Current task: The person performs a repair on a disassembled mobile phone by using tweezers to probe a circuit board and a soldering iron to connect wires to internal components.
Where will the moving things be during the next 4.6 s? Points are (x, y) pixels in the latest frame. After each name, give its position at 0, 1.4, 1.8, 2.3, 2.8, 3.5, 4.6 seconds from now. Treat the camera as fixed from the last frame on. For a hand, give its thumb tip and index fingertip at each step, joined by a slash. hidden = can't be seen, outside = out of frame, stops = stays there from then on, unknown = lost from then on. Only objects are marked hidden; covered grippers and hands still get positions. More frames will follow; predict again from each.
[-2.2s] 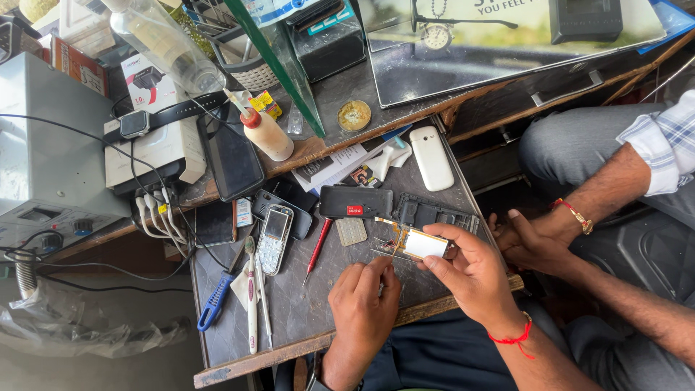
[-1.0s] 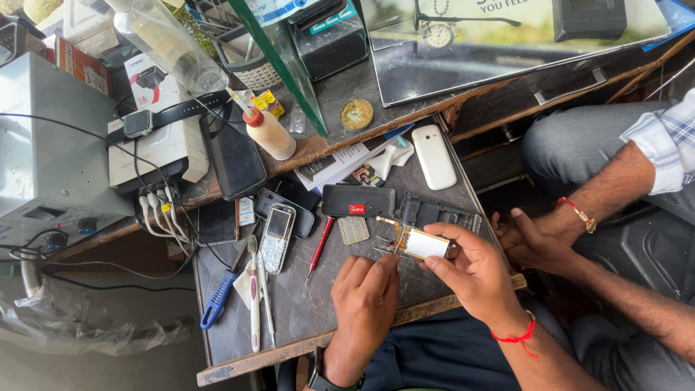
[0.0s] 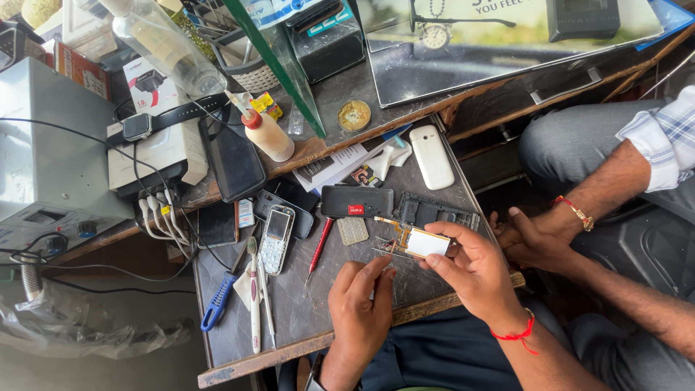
left hand: (391, 271)/(387, 257) (395, 265)/(393, 252) (394, 265)/(393, 255) (394, 263)/(393, 251) (392, 269)/(392, 257) (389, 262)/(389, 250) (372, 279)/(371, 267)

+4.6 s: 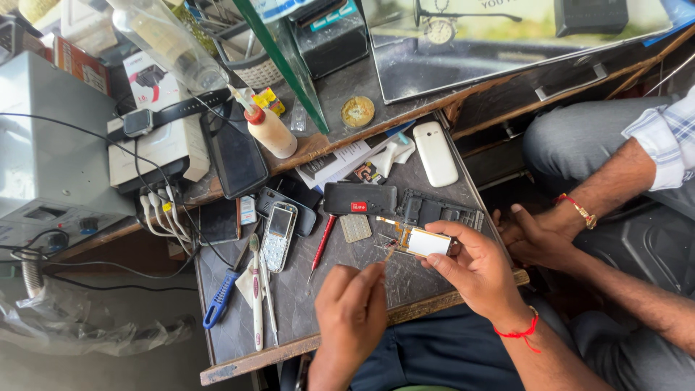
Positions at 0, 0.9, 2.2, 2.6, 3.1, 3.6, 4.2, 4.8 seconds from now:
phone circuit board with white screen: (425, 243) (400, 241) (377, 270) (387, 276) (398, 285) (398, 276) (385, 267) (378, 259)
red-handled soldering iron: hidden hidden hidden (198, 256) (325, 167) (292, 202) (322, 333) (331, 331)
left hand: (377, 275)/(377, 262) (300, 173)/(295, 159) outside (192, 254)/(206, 228) (337, 159)/(330, 141) (293, 204)/(290, 180) (332, 325)/(321, 302) (342, 323)/(329, 300)
right hand: (432, 259)/(427, 229) (406, 263)/(398, 227) (386, 284)/(372, 256) (395, 290)/(383, 260) (405, 295)/(394, 271) (404, 287)/(395, 259) (389, 281)/(385, 254) (380, 274)/(371, 247)

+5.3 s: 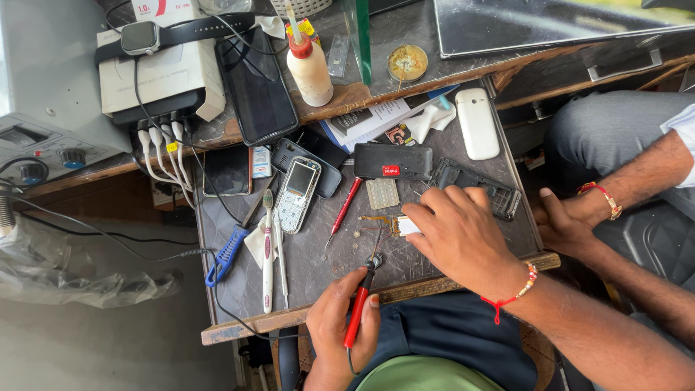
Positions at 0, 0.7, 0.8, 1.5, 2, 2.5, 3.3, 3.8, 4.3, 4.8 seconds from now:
phone circuit board with white screen: (408, 225) (407, 227) (408, 227) (406, 229) (403, 233) (402, 232) (409, 232) (406, 236) stops
red-handled soldering iron: (359, 302) (359, 301) (359, 302) (356, 306) (355, 306) (356, 308) (372, 318) (368, 318) (370, 307) (373, 301)
left hand: (371, 296)/(361, 269) (370, 295)/(360, 271) (371, 297)/(361, 272) (367, 301)/(358, 275) (368, 298)/(357, 272) (368, 302)/(357, 275) (381, 312)/(371, 289) (378, 312)/(367, 287) (380, 303)/(370, 283) (382, 299)/(373, 277)
right hand: (408, 242)/(406, 212) (413, 237)/(415, 221) (412, 235)/(416, 222) (419, 251)/(412, 214) (417, 247)/(404, 219) (399, 251)/(393, 214) (402, 242)/(401, 219) (399, 253)/(396, 221) stops

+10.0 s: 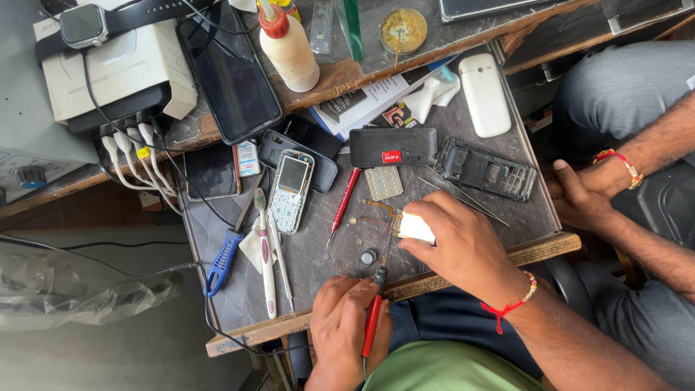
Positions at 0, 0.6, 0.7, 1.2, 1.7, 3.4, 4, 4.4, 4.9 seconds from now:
red-handled soldering iron: (375, 310) (382, 298) stops
left hand: (383, 304)/(374, 285) (391, 292)/(380, 272) stops

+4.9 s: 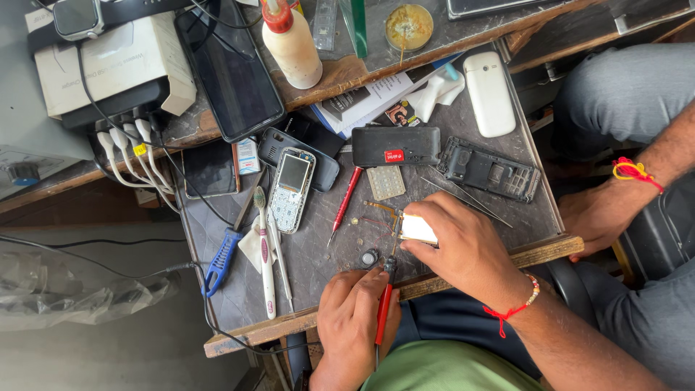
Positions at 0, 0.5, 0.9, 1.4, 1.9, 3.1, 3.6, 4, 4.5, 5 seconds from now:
phone circuit board with white screen: (417, 229) (417, 230) (416, 227) (417, 228) (417, 228) (417, 228) (418, 229) (438, 246) (501, 281) (508, 287)
red-handled soldering iron: (386, 301) (386, 301) (385, 300) (385, 302) (389, 304) (387, 302) (387, 302) (362, 325) (431, 362) (438, 360)
left hand: (392, 294)/(383, 273) (393, 294)/(384, 274) (393, 293)/(383, 273) (394, 296)/(384, 273) (395, 295)/(386, 276) (395, 293)/(385, 276) (394, 292)/(384, 276) (376, 311)/(362, 299) (442, 354)/(434, 338) (447, 348)/(441, 336)
right hand: (405, 247)/(409, 210) (403, 249)/(406, 206) (405, 246)/(407, 210) (407, 246)/(407, 209) (408, 244)/(407, 209) (408, 245)/(407, 210) (408, 246)/(408, 210) (433, 263)/(432, 226) (487, 297)/(497, 258) (492, 300)/(505, 265)

